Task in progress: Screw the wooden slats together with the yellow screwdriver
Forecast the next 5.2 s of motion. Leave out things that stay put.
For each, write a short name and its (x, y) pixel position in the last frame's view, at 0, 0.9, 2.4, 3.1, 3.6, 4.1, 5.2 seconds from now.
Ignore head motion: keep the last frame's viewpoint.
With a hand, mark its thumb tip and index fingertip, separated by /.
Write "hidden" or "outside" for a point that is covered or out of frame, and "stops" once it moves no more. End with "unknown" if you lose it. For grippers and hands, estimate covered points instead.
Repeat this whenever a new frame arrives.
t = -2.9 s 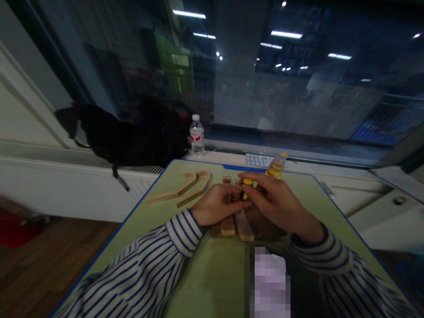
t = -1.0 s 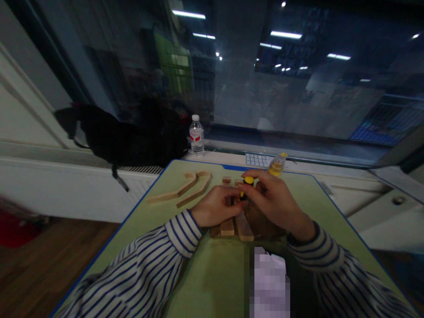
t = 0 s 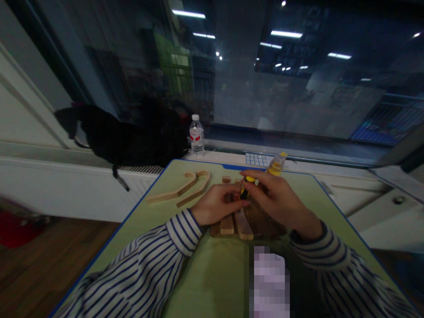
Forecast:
left hand: (248, 203)/(247, 198) (250, 204)/(247, 193) (249, 204)/(245, 197) (246, 203)/(244, 202) (247, 205)/(247, 204) (249, 205)/(246, 200) (236, 197)/(242, 194)

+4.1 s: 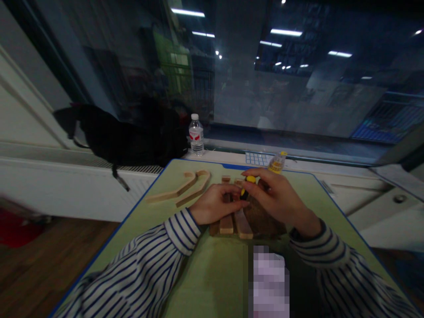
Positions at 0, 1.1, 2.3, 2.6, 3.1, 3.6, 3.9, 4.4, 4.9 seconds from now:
left hand: (248, 204)/(245, 200) (235, 196)/(241, 193) (244, 200)/(242, 202) (247, 199)/(243, 200) (248, 201)/(240, 201) (250, 203)/(242, 200) (248, 202)/(240, 202) stops
right hand: (245, 187)/(241, 176) (249, 183)/(235, 170) (241, 185)/(240, 179) (244, 184)/(241, 174) (250, 183)/(240, 173) (251, 184)/(242, 175) (249, 186)/(242, 175) (246, 184)/(244, 177) (243, 186)/(243, 179)

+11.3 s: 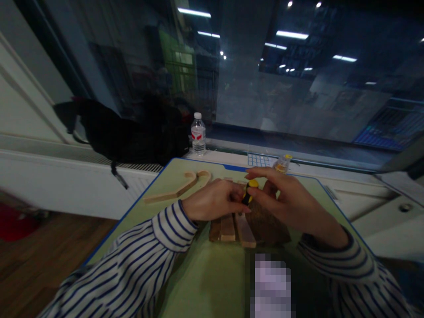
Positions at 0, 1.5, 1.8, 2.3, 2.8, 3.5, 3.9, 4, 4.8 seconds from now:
right hand: (250, 192)/(246, 176) (248, 193)/(246, 182) (254, 190)/(242, 178) (248, 195)/(241, 189) (244, 197)/(243, 191) (252, 192)/(239, 182) (248, 194)/(239, 185) (248, 195)/(240, 186) (247, 193)/(243, 185)

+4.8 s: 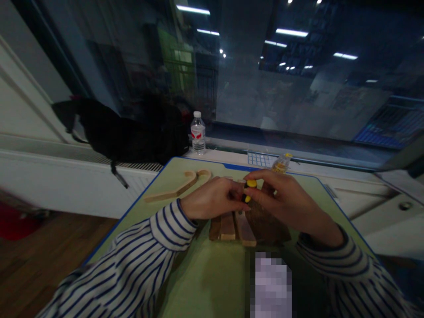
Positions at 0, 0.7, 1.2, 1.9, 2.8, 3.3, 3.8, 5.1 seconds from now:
left hand: (249, 208)/(246, 202) (246, 207)/(242, 207) (244, 207)/(243, 208) (249, 209)/(246, 205) (244, 208)/(241, 210) (248, 211)/(243, 207) (247, 208)/(241, 207) (249, 207)/(246, 203)

